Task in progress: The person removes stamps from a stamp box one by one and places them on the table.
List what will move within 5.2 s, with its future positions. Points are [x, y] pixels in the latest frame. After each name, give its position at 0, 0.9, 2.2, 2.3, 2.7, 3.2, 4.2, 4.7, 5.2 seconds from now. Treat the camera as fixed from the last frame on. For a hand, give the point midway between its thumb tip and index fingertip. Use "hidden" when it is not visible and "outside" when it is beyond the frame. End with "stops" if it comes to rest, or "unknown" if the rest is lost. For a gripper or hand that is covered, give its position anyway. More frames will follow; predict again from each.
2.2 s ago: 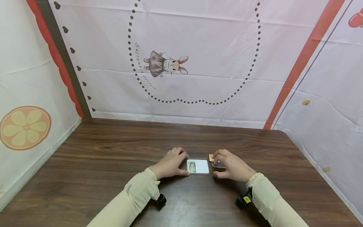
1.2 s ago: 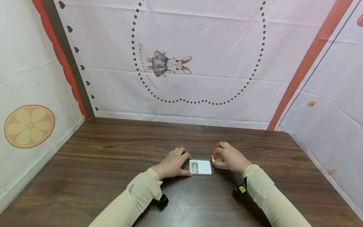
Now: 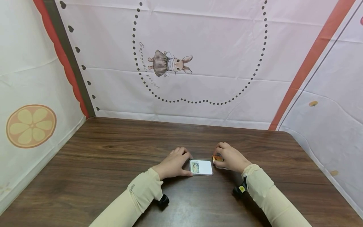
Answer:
orange-red postage stamp: [218, 158] [219, 160] [223, 168] [224, 168] [223, 170] [222, 173] stops
right hand: [213, 161] [214, 162] [217, 169] [217, 170] [217, 172] [216, 175] stops

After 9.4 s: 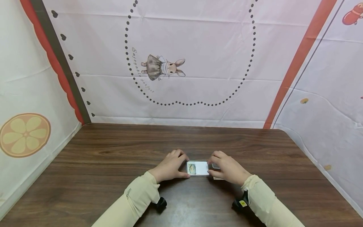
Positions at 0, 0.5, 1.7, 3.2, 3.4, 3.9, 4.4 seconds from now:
right hand: [206, 170] [205, 170] [201, 170] [197, 169] [197, 169] [196, 170] [194, 170]

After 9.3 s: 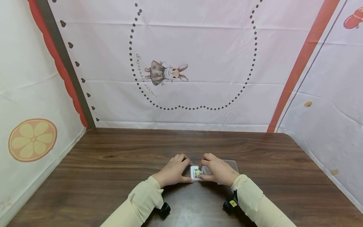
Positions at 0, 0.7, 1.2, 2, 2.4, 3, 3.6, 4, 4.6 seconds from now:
green and white postage stamp: [198, 173] [200, 173] [200, 173] [202, 173] [203, 173] [204, 173] [206, 173] stops
right hand: [197, 174] [199, 174] [199, 174] [201, 174] [201, 175] [203, 174] [205, 174] stops

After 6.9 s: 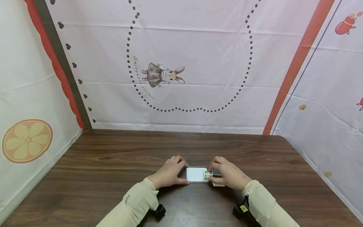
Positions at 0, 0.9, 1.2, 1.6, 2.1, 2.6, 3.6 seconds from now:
green and white postage stamp: [208, 175] [211, 177] [212, 177] [213, 177] [215, 177] [216, 178] [217, 178]
right hand: [207, 177] [209, 178] [211, 179] [212, 179] [214, 179] [214, 179] [217, 179]

